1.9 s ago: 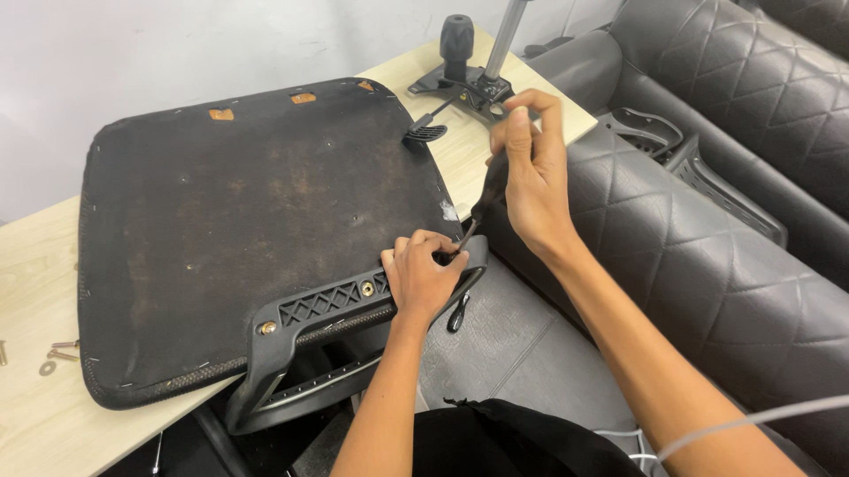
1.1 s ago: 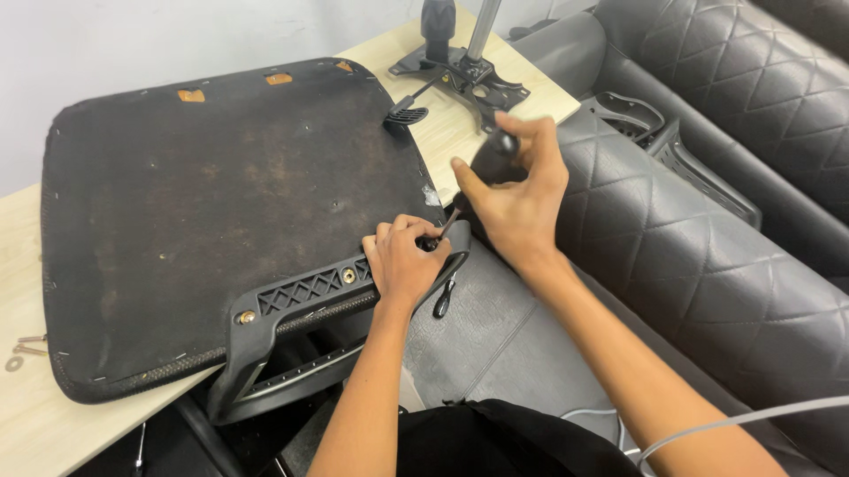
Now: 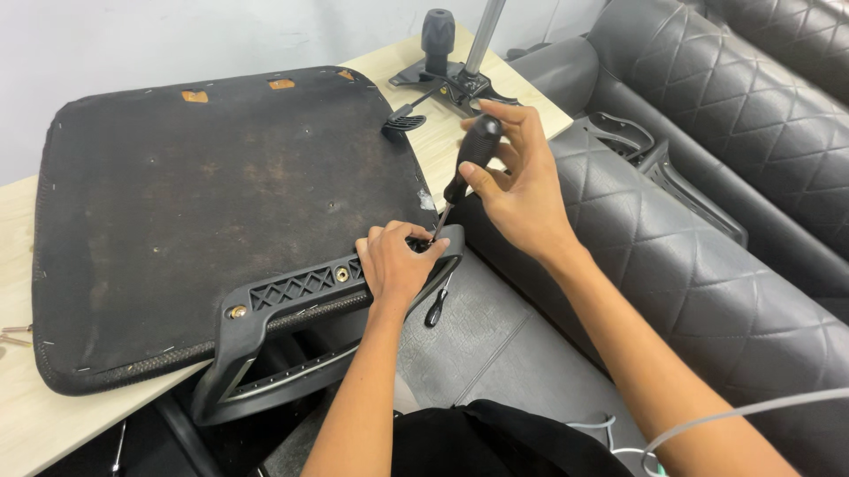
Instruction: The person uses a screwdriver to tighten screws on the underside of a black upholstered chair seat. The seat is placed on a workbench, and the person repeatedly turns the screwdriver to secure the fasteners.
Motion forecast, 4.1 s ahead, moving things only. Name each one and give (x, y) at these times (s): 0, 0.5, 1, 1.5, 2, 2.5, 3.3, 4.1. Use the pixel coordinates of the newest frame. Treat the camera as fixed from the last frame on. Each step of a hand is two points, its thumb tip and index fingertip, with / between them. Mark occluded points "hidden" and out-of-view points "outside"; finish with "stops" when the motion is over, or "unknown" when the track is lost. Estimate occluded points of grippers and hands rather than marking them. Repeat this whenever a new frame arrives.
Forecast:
large black-handled screwdriver: (464, 172) (472, 177) (468, 165) (506, 183) (469, 177) (464, 167) (468, 169) (466, 186)
right hand: (458, 173)/(485, 107) (464, 164)/(495, 121) (461, 168)/(483, 106) (507, 137)/(527, 159) (495, 75)/(491, 130) (471, 76)/(446, 94) (476, 102)/(461, 98) (478, 101)/(458, 117)

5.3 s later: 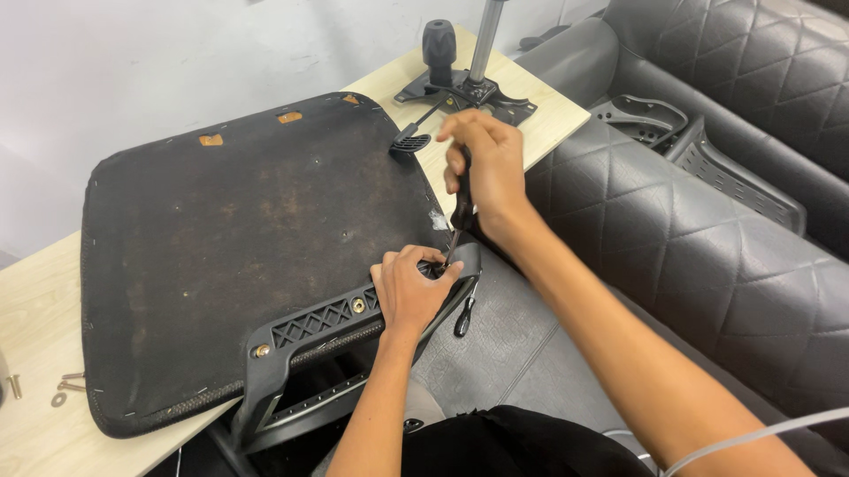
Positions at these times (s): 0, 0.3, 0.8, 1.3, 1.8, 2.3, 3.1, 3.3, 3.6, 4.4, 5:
large black-handled screwdriver: (464, 199) (464, 192) (473, 209) (448, 196) (475, 212) (457, 199) (439, 200) (445, 194) stops
right hand: (458, 122)/(439, 136) (455, 100)/(455, 162) (503, 102)/(488, 157) (420, 116)/(425, 174) (496, 102)/(479, 151) (423, 134)/(454, 179) (416, 120)/(423, 171) (413, 121)/(430, 160) (418, 117)/(451, 151) (430, 111)/(442, 157) (440, 100)/(448, 136)

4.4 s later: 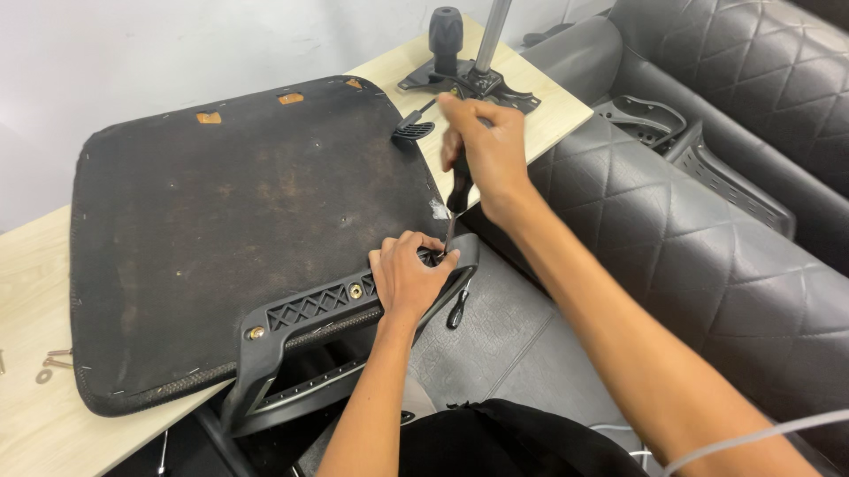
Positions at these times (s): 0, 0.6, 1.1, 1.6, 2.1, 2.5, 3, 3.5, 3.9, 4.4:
right hand: (446, 96)/(455, 144) (455, 86)/(461, 124) (448, 110)/(464, 158) (428, 112)/(461, 145) (464, 98)/(470, 146) (417, 104)/(462, 148) (471, 91)/(461, 150) (415, 133)/(470, 165) (463, 86)/(452, 143) (404, 115)/(436, 159)

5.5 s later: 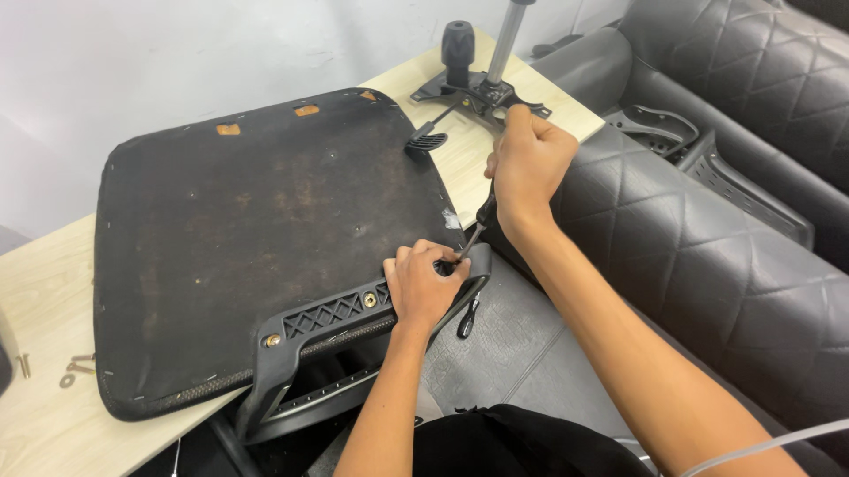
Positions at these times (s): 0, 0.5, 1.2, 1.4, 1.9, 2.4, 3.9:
large black-handled screwdriver: (490, 203) (475, 202) (476, 204) (464, 201) (469, 198) (459, 201) (471, 208)
right hand: (511, 110)/(503, 154) (447, 131)/(496, 165) (476, 125)/(462, 184) (447, 110)/(448, 170) (446, 110)/(485, 153) (437, 116)/(450, 173) (457, 156)/(502, 177)

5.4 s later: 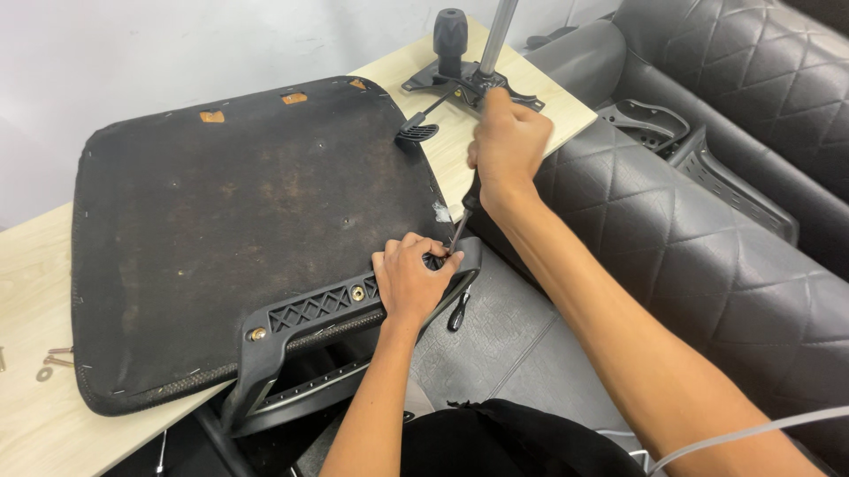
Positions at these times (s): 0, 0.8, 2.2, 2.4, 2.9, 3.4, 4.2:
large black-handled screwdriver: (475, 191) (461, 188) (478, 190) (456, 195) (463, 198) (479, 203) (471, 196)
right hand: (489, 91)/(488, 132) (446, 152)/(451, 111) (456, 179)/(493, 135) (430, 199)/(454, 145) (439, 198)/(464, 131) (448, 186)/(494, 140) (453, 191)/(484, 140)

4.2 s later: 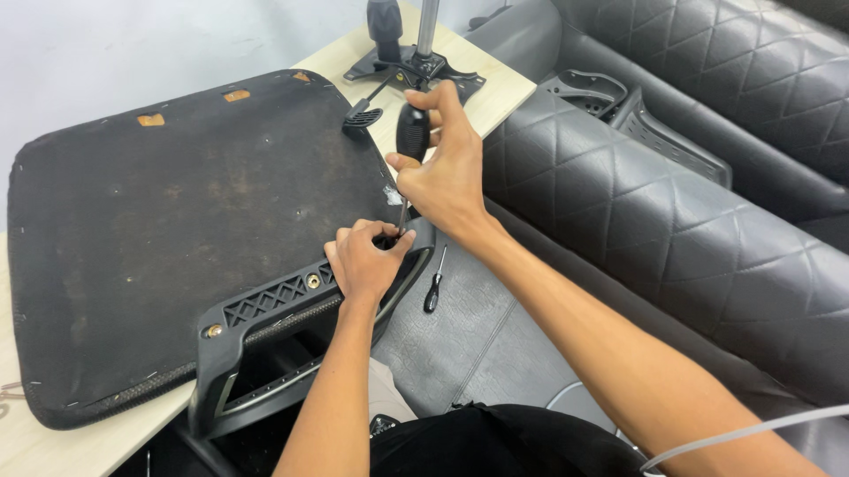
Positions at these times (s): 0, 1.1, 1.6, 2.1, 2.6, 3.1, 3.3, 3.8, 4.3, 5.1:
large black-handled screwdriver: (410, 163) (409, 168) (392, 167) (392, 181) (389, 182) (391, 176) (408, 166) (430, 164) (393, 157) (368, 170)
right hand: (392, 161)/(414, 105) (374, 148)/(406, 108) (369, 161)/(373, 99) (346, 162)/(380, 144) (346, 168)/(374, 164) (354, 148)/(379, 150) (372, 149)/(396, 148) (385, 128)/(410, 129) (378, 151)/(376, 90) (346, 176)/(331, 110)

